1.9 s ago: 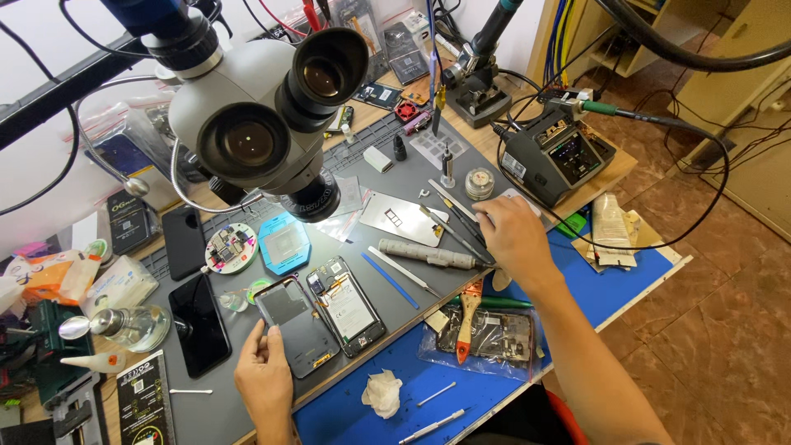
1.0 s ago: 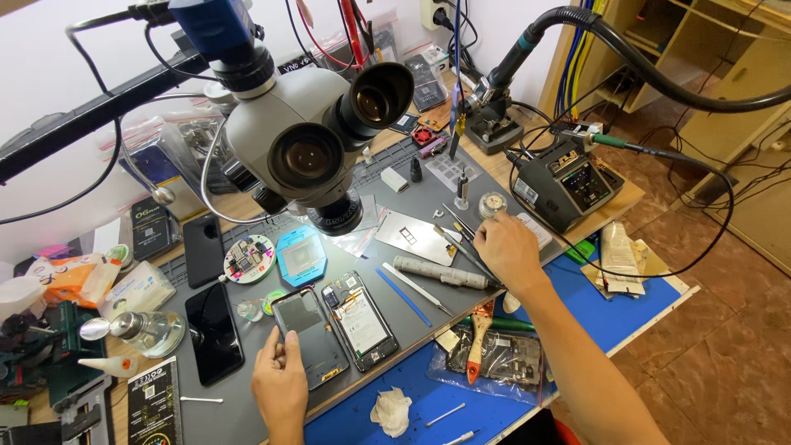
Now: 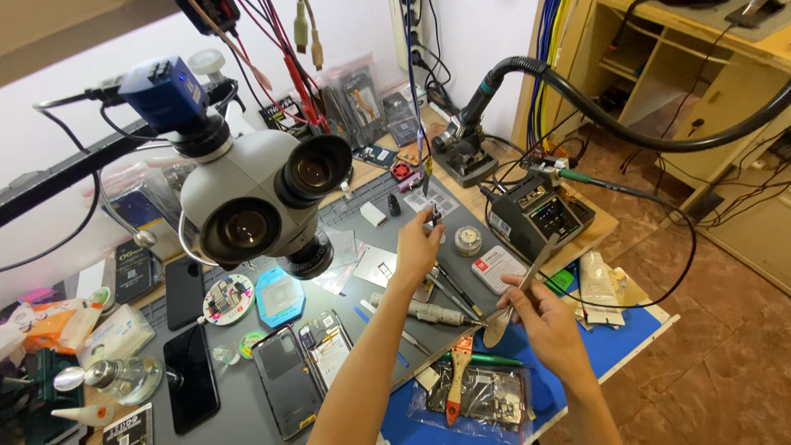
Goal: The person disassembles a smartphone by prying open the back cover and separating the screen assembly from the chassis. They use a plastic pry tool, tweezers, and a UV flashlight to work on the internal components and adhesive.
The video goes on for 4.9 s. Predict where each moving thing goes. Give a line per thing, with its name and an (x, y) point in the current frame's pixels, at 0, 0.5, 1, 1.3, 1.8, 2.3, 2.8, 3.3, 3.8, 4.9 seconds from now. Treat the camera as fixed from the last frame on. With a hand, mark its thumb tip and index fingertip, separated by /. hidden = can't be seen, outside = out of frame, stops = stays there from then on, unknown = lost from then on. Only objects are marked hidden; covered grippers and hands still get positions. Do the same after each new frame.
silver metal tweezers: (531, 272) (482, 269) (458, 290) (458, 290) (458, 290) (464, 272) (462, 268) (427, 347) (420, 356) (408, 372)
small syringe of black adhesive: (434, 221) (408, 308) (370, 391) (389, 387) (369, 416) (361, 411) (360, 407) stops
left hand: (441, 224)/(433, 207) (421, 310)/(409, 298) (377, 393)/(372, 381) outside/(370, 432) outside/(357, 404) (357, 407)/(371, 386) (368, 409)/(369, 392) (376, 404)/(373, 392) stops
right hand: (513, 290)/(503, 278) (485, 283)/(486, 274) (386, 410)/(374, 374) (400, 397)/(391, 381) (383, 428)/(373, 403) (462, 278)/(467, 268) (462, 268)/(470, 269) (427, 345)/(428, 340) (407, 363)/(424, 347) (394, 376)/(411, 358)

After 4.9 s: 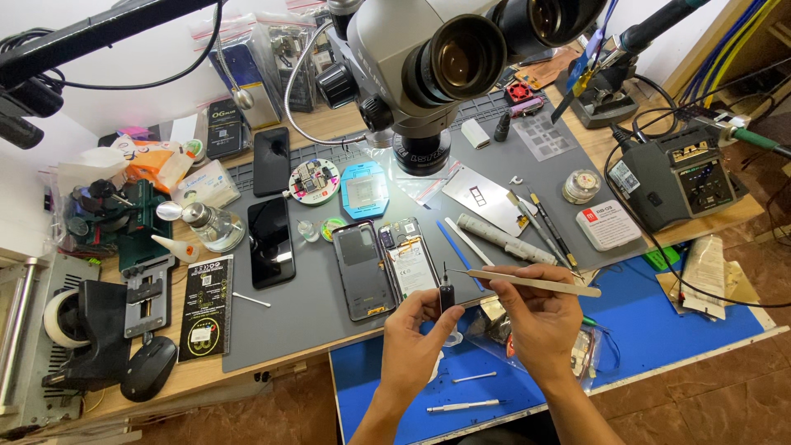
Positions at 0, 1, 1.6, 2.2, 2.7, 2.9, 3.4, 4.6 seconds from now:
silver metal tweezers: (529, 282) (534, 272) (533, 284) (497, 288) (486, 264) (467, 249) (446, 244) (428, 246)
small syringe of black adhesive: (447, 302) (298, 276) stops
left hand: (458, 308)/(454, 298) (306, 279)/(298, 272) (355, 294)/(341, 291) (366, 269)/(354, 251) (366, 281)/(350, 251) (368, 281)/(357, 251) (362, 264)/(364, 245) (350, 265)/(369, 249)
right hand: (495, 285)/(518, 274) (501, 274)/(522, 265) (496, 279)/(502, 269) (461, 285)/(463, 273) (452, 266)/(454, 255) (434, 251)/(437, 241) (417, 249)/(419, 238) (413, 255)/(408, 243)

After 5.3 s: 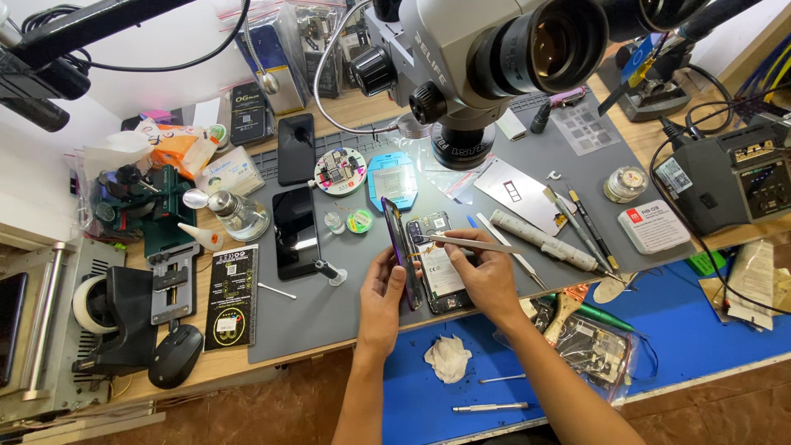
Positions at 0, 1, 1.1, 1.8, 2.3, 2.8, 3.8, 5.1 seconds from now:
silver metal tweezers: (472, 244) (477, 245) (479, 245) (478, 244) (468, 249) (466, 254) (460, 259) (458, 258)
left hand: (400, 268)/(399, 245) (376, 267)/(406, 252) (377, 264)/(407, 252) (384, 261)/(406, 244) (400, 266)/(399, 245) stops
right hand: (446, 248)/(443, 235) (450, 244)/(450, 232) (449, 245)/(447, 233) (453, 244)/(453, 234) (440, 250)/(439, 240) (437, 256)/(437, 244) (431, 258)/(429, 247) (429, 257)/(428, 248)

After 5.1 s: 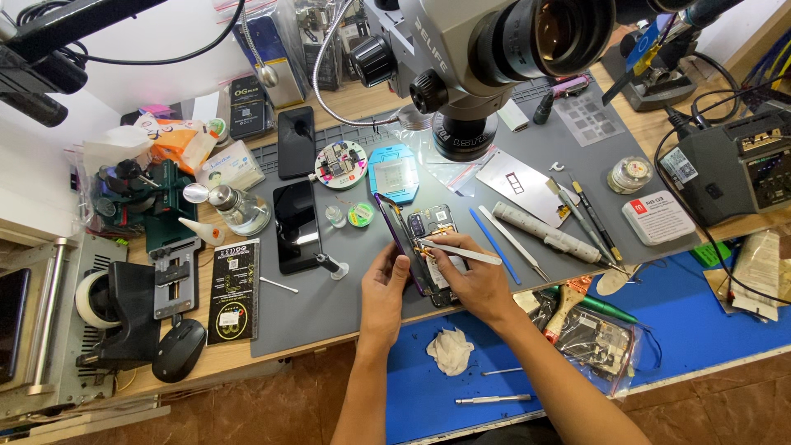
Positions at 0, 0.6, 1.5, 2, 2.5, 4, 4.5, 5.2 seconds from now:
silver metal tweezers: (460, 251) (460, 251) (460, 252) (461, 252) (460, 252) (626, 229) (614, 231) (616, 239)
small white UV light: (513, 116) (513, 116) (513, 116) (513, 116) (513, 116) (513, 116) (513, 116) (503, 145)
right hand: (430, 250)/(429, 241) (430, 250)/(430, 241) (431, 250)/(430, 241) (432, 249)/(430, 240) (430, 250)/(429, 241) (623, 248)/(623, 251) (613, 237)/(619, 224) (513, 140)/(513, 135)

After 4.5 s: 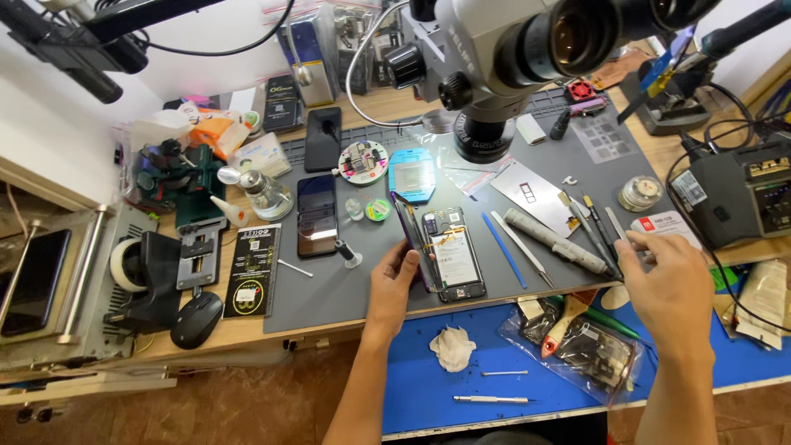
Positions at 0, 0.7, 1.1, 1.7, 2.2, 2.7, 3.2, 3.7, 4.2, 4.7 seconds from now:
small white UV light: (530, 130) (520, 152) (514, 167) (434, 209) (435, 221) stops
right hand: (621, 246)/(629, 235) (530, 152)/(531, 148) (507, 182)/(506, 171) (440, 222)/(424, 202) (439, 231)/(427, 218) stops

